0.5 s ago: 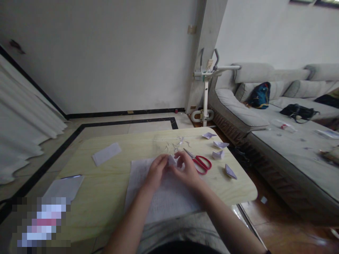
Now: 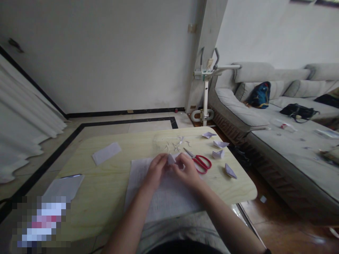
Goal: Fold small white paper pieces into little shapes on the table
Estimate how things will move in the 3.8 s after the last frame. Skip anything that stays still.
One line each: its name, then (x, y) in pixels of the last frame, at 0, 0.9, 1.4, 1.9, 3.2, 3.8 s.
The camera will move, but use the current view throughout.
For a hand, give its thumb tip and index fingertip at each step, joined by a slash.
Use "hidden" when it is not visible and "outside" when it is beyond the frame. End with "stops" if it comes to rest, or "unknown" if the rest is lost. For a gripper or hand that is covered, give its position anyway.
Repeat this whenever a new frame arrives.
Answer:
left hand: (169, 156)/(170, 157) (167, 155)/(170, 156) (171, 158)/(170, 156) (175, 162)/(174, 157) (173, 162)/(176, 161) (174, 163)/(176, 163)
right hand: (173, 165)/(177, 167) (177, 161)/(174, 159) (178, 160)/(176, 155) (178, 159)/(178, 154) (175, 162)/(175, 154) (177, 163)/(175, 154)

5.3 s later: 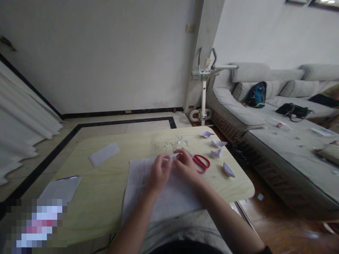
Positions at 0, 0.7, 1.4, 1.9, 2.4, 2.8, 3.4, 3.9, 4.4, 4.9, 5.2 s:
right hand: (175, 162)/(174, 154) (174, 162)/(173, 153) (173, 158)/(175, 161) (173, 157)/(174, 163) (173, 159)/(174, 160) (172, 159)/(175, 163) (174, 156)/(175, 160) (172, 161)/(170, 156) (170, 162)/(170, 156) (170, 162)/(169, 156) (171, 159)/(172, 159)

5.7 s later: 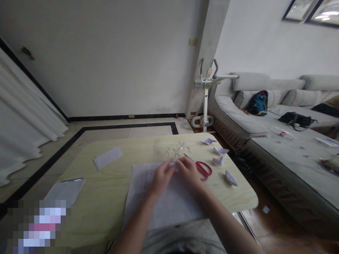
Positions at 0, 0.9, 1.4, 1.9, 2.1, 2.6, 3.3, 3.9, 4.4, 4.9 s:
left hand: (175, 166)/(174, 159) (172, 163)/(171, 165) (171, 163)/(172, 164) (172, 163)/(172, 163) (170, 162)/(171, 163) (172, 163)/(170, 161) (172, 163)/(174, 169) (170, 163)/(173, 170) (174, 165)/(175, 167) (170, 162)/(172, 167)

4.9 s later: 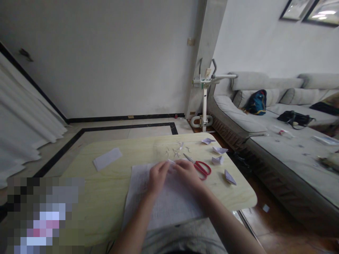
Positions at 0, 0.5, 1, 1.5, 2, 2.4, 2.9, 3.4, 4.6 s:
left hand: (169, 162)/(171, 167) (171, 164)/(172, 169) (171, 164)/(172, 172) (170, 163)/(171, 164) (169, 163)/(171, 164) (170, 163)/(167, 158) (170, 163)/(170, 160) (168, 163)/(169, 163) (169, 162)/(172, 163)
right hand: (173, 165)/(171, 168) (174, 167)/(174, 171) (177, 164)/(177, 169) (174, 162)/(172, 167) (174, 163)/(173, 167) (174, 163)/(172, 161) (172, 165)/(170, 168) (176, 162)/(175, 164) (172, 166)/(171, 161)

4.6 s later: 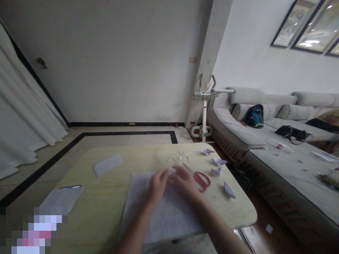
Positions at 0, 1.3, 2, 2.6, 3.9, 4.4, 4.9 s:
left hand: (170, 171)/(172, 172) (171, 172)/(172, 174) (173, 174)/(174, 178) (172, 178)/(172, 188) (176, 181)/(171, 190) (175, 179)/(172, 189) (174, 177)/(172, 187)
right hand: (173, 175)/(172, 170) (175, 172)/(173, 174) (175, 170)/(174, 179) (176, 172)/(175, 176) (176, 172)/(177, 178) stops

